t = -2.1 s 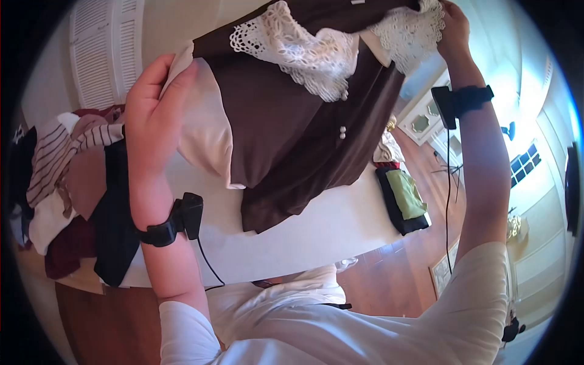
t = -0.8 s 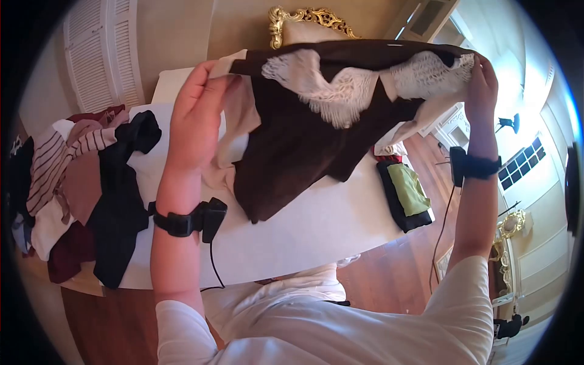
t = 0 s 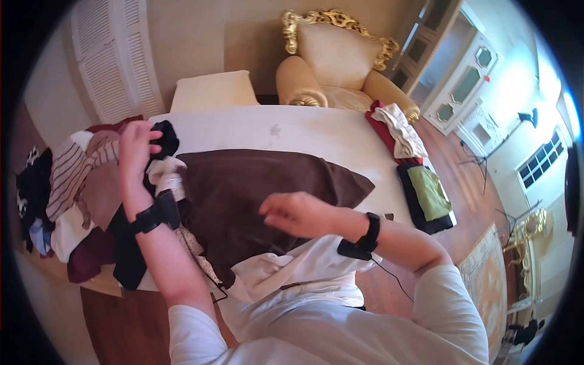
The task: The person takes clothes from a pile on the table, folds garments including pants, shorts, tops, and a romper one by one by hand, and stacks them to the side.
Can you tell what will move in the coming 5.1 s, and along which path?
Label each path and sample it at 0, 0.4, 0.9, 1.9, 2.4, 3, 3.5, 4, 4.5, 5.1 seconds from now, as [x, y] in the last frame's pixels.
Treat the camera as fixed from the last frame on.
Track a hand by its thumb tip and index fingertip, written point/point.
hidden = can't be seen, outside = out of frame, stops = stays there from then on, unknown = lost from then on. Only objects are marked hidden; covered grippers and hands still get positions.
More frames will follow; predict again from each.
brown top with cream sleeves and lace collar: [260, 193] [247, 205] [263, 190] [296, 184] [275, 195] [266, 201] [264, 191] [260, 190] [260, 201] [266, 193]
left hand: [145, 123]/[151, 125] [177, 125]/[176, 128] [217, 156]/[209, 145] [204, 150]/[201, 153] [164, 133]/[168, 137] [208, 163]/[197, 159] [202, 170]/[190, 157] [203, 166]/[192, 159] [206, 167]/[195, 159] [205, 164]/[193, 155]
right hand: [270, 227]/[264, 218] [234, 270]/[231, 256] [286, 238]/[276, 226] [296, 228]/[289, 225] [265, 259]/[256, 242] [307, 172]/[312, 167] [323, 154]/[327, 147] [320, 165]/[322, 154] [304, 188]/[308, 182] [356, 170]/[361, 153]

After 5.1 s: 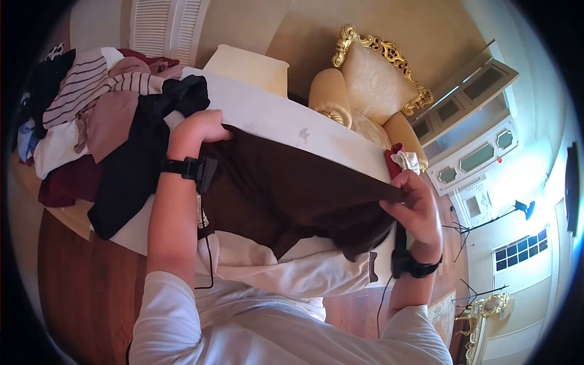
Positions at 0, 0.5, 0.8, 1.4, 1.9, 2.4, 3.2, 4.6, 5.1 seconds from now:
brown top with cream sleeves and lace collar: [287, 192] [293, 176] [290, 177] [301, 187] [301, 189] [314, 198] [317, 181] [290, 183] [281, 188]
left hand: [230, 137]/[219, 123] [237, 123]/[227, 101] [230, 122]/[219, 102] [230, 138]/[220, 113] [236, 131]/[229, 122] [267, 148]/[271, 140] [257, 80]/[254, 67] [222, 74]/[217, 77] [230, 84]/[222, 89]
right hand: [383, 204]/[393, 191] [365, 179]/[372, 164] [356, 216]/[367, 195] [361, 240]/[365, 202] [344, 230]/[346, 206] [306, 171]/[312, 156] [281, 212]/[284, 162] [328, 191]/[340, 166] unknown

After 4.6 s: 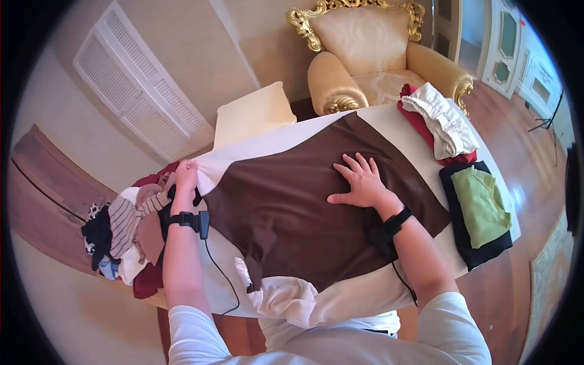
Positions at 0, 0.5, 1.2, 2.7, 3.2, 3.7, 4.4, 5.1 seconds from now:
brown top with cream sleeves and lace collar: [319, 201] [317, 207] [323, 205] [306, 198] [296, 209] [269, 222] [275, 221] [300, 209]
left hand: [195, 161]/[196, 164] [205, 164]/[205, 170] [272, 237]/[244, 191] [267, 224]/[252, 189] [242, 260]/[222, 223] [226, 281]/[214, 257] [230, 288]/[228, 276] [230, 257]/[223, 243]

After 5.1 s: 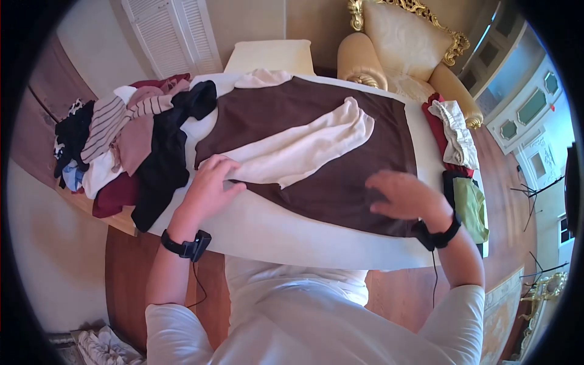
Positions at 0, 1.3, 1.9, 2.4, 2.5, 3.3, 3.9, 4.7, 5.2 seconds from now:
brown top with cream sleeves and lace collar: [315, 155] [325, 163] [324, 164] [332, 164] [332, 165] [331, 165] [322, 168] [316, 158] [314, 161]
left hand: [236, 181]/[233, 163] [270, 233]/[270, 227] [274, 235]/[268, 190] [275, 256]/[284, 205] [275, 255]/[282, 205] [274, 248]/[283, 204] [267, 233]/[281, 206] [272, 219]/[261, 192] [283, 234]/[259, 184]
right hand: [377, 202]/[372, 181] [421, 237]/[415, 236] [419, 241]/[415, 240] [419, 244]/[415, 241] [418, 242]/[415, 243] [419, 242]/[416, 243] [421, 243]/[417, 241] [363, 136]/[369, 130] [397, 144]/[400, 142]

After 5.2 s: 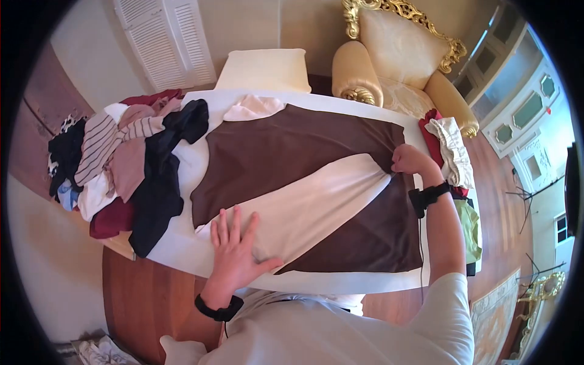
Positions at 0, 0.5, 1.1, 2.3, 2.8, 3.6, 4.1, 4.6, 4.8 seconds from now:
brown top with cream sleeves and lace collar: [308, 185] [313, 184] [300, 186] [277, 190] [275, 190] [280, 190] [276, 189] stops
left hand: [278, 263]/[254, 215] [279, 264]/[251, 215] [259, 241]/[242, 199] [217, 128]/[220, 123] [220, 131]/[221, 123] [223, 133]/[223, 124] [221, 140]/[220, 121] [223, 137]/[219, 122] [221, 131]/[214, 125]
right hand: [393, 166]/[396, 164] [383, 157]/[382, 147] [376, 164]/[372, 155] [262, 137]/[262, 137] [251, 115]/[254, 114] [254, 125]/[250, 122] [260, 95]/[258, 93] [290, 35]/[292, 33] [304, 24]/[306, 23]

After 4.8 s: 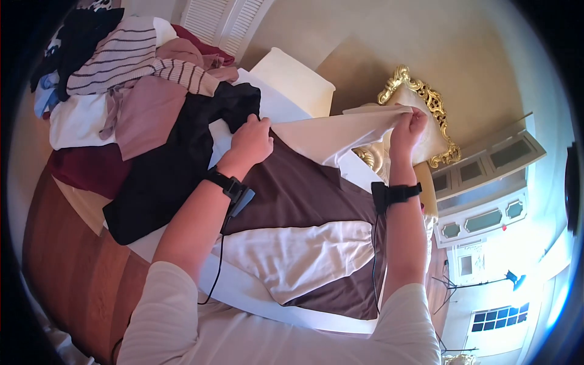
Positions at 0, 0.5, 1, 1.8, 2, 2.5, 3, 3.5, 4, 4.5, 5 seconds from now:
left hand: [271, 140]/[265, 128] [268, 142]/[264, 128] [267, 143]/[264, 126] [267, 143]/[263, 126] [268, 143]/[263, 127] [266, 142]/[261, 128] [268, 143]/[264, 122] [279, 150]/[275, 126] [286, 173]/[290, 155] [277, 170]/[280, 148] [278, 168]/[280, 141]
right hand: [407, 111]/[408, 109] [407, 98]/[408, 97] [358, 200]/[358, 195] [409, 133]/[401, 131] [426, 102]/[420, 104] [428, 97]/[424, 97] [373, 243]/[378, 240] [366, 248]/[373, 243] [356, 260]/[364, 253] [366, 251]/[368, 250] [347, 198]/[351, 192]

